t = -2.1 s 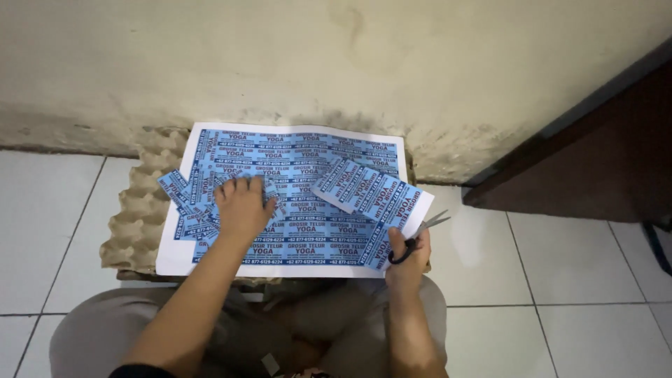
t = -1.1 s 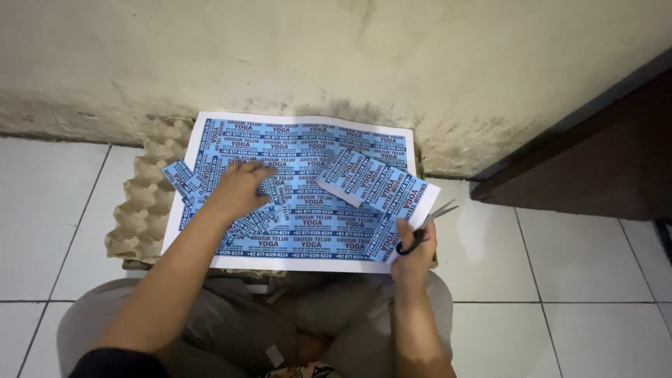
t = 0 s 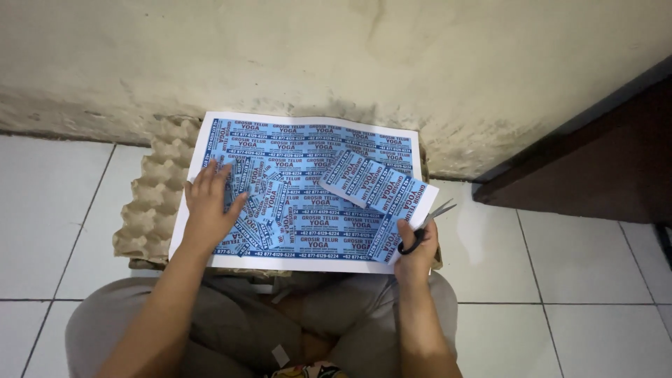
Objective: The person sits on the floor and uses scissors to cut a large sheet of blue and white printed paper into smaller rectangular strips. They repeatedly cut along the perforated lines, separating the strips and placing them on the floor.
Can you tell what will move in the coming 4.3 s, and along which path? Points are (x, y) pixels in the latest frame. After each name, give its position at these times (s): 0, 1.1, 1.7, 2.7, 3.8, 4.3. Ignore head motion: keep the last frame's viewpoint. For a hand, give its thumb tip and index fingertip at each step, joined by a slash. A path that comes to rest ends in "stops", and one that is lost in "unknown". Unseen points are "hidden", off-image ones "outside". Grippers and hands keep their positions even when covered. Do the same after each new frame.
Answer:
black-handled scissors: (423, 226) (422, 294) (353, 238) (332, 297) stops
strip of blue printed labels: (378, 186) (367, 260) (252, 232) (247, 221) stops
pile of cut blue labels: (248, 204) (241, 186) stops
left hand: (246, 193)/(230, 165) (352, 310)/(345, 278) (312, 262)/(305, 224) (303, 264)/(297, 214) (304, 266)/(299, 217) (300, 258)/(297, 219)
right hand: (394, 220)/(411, 213) (387, 305)/(396, 266) (325, 248)/(341, 224) (321, 312)/(332, 294) stops

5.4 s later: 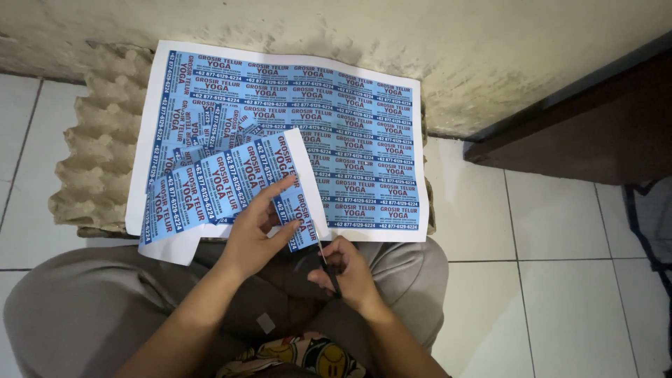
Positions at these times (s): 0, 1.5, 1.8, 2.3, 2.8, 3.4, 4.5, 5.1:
strip of blue printed labels: (224, 186) (233, 191) (232, 191) (232, 191) (238, 195) (239, 196) (246, 202) (248, 203)
left hand: (296, 229)/(292, 181) (301, 232)/(299, 192) (304, 233)/(301, 190) (302, 233)/(301, 189) (307, 240)/(309, 196) (306, 241)/(307, 197) (314, 247)/(317, 205) (316, 250)/(320, 207)

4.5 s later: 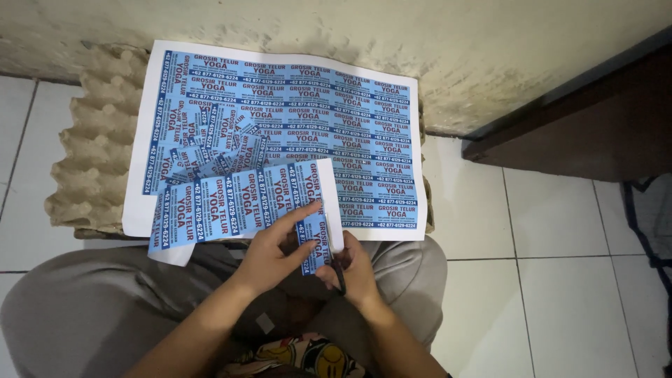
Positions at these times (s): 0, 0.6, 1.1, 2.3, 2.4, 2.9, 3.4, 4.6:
black-handled scissors: (333, 256) (333, 256) (333, 256) (381, 270) (383, 273) (355, 259) (349, 255) (346, 255)
left hand: (311, 248)/(314, 205) (314, 251)/(317, 207) (313, 250)/(317, 208) (297, 253)/(303, 222) (295, 255)/(302, 223) (299, 258)/(308, 224) (302, 259)/(312, 226) (302, 261)/(312, 228)
right hand: (311, 273)/(327, 248) (312, 266)/(330, 248) (313, 265)/(330, 248) (375, 301)/(369, 257) (381, 306)/(370, 266) (351, 285)/(352, 257) (348, 282)/(348, 253) (347, 285)/(346, 253)

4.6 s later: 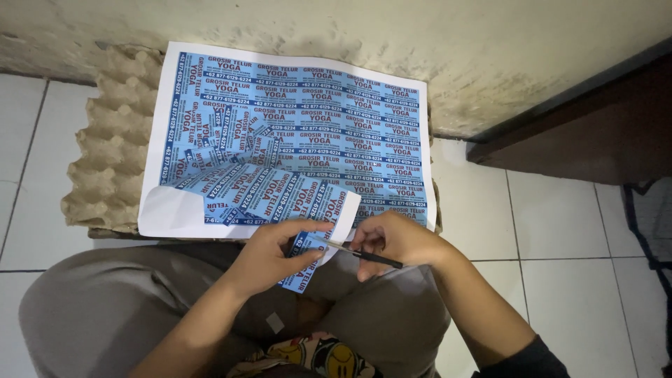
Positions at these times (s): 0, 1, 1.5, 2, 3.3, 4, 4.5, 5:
right hand: (359, 282)/(356, 252) (355, 285)/(358, 255) (353, 287)/(356, 255) (350, 287)/(354, 253) (355, 292)/(359, 257) (350, 290)/(356, 256) (345, 290)/(350, 258) (340, 288)/(347, 257)

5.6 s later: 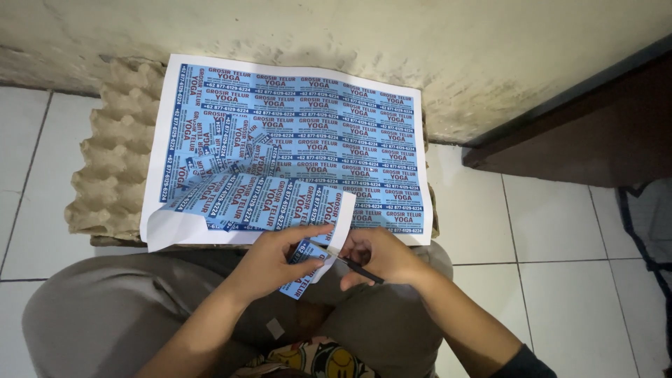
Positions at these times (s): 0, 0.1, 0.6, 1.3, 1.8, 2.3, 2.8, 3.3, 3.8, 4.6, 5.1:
black-handled scissors: (343, 260) (343, 260) (342, 261) (392, 186) (397, 190) (405, 195) (417, 203) (403, 195) (396, 190) (402, 233) (359, 265)
strip of blue printed labels: (262, 203) (262, 202) (265, 204) (253, 207) (307, 207) (476, 221) (646, 368) (330, 247) (302, 234) stops
single blue label: hidden hidden hidden (302, 275) (326, 321) (228, 230) (232, 150) hidden hidden hidden hidden
left hand: (320, 268)/(328, 230) (320, 270)/(328, 230) (319, 272)/(327, 232) (318, 271)/(320, 211) (341, 314)/(355, 266) (231, 212)/(228, 190) (247, 163)/(246, 134) (315, 263)/(327, 211) (295, 231)/(299, 204) (294, 233)/(299, 204) (299, 239)/(308, 211)
right hand: (340, 289)/(345, 260) (338, 290)/(344, 260) (338, 290)/(346, 262) (384, 202)/(400, 195) (378, 207)/(377, 189) (554, 210)/(536, 202) outside (364, 190)/(353, 169) (398, 206)/(403, 189) (398, 237)/(400, 221) (363, 279)/(359, 255)

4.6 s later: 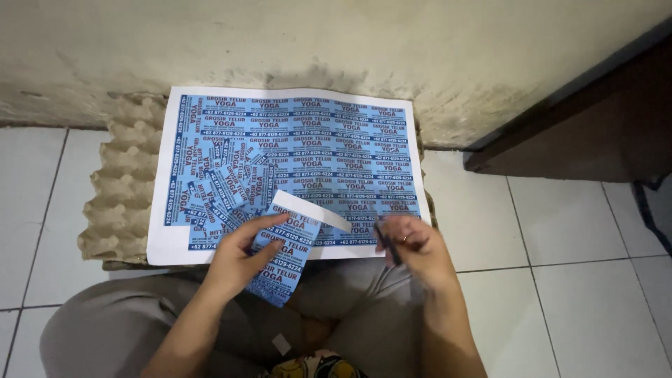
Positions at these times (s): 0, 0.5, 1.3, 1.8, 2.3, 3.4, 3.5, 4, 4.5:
black-handled scissors: (386, 242) (349, 276) (348, 279) (345, 278) (346, 278) (343, 278) stops
strip of blue printed labels: (286, 250) (290, 251) (293, 257) (293, 257) (293, 257) (302, 260) stops
left hand: (281, 247)/(284, 220) (286, 253)/(292, 225) (286, 258)/(294, 229) (287, 259)/(295, 230) (287, 260)/(295, 231) (298, 265)/(304, 235) (298, 265)/(305, 235) (297, 265)/(304, 237) (301, 267)/(309, 239)
right hand: (384, 246)/(385, 230) (355, 290)/(351, 266) (353, 294)/(346, 269) (352, 295)/(347, 271) (352, 294)/(348, 272) (350, 296)/(345, 272) stops

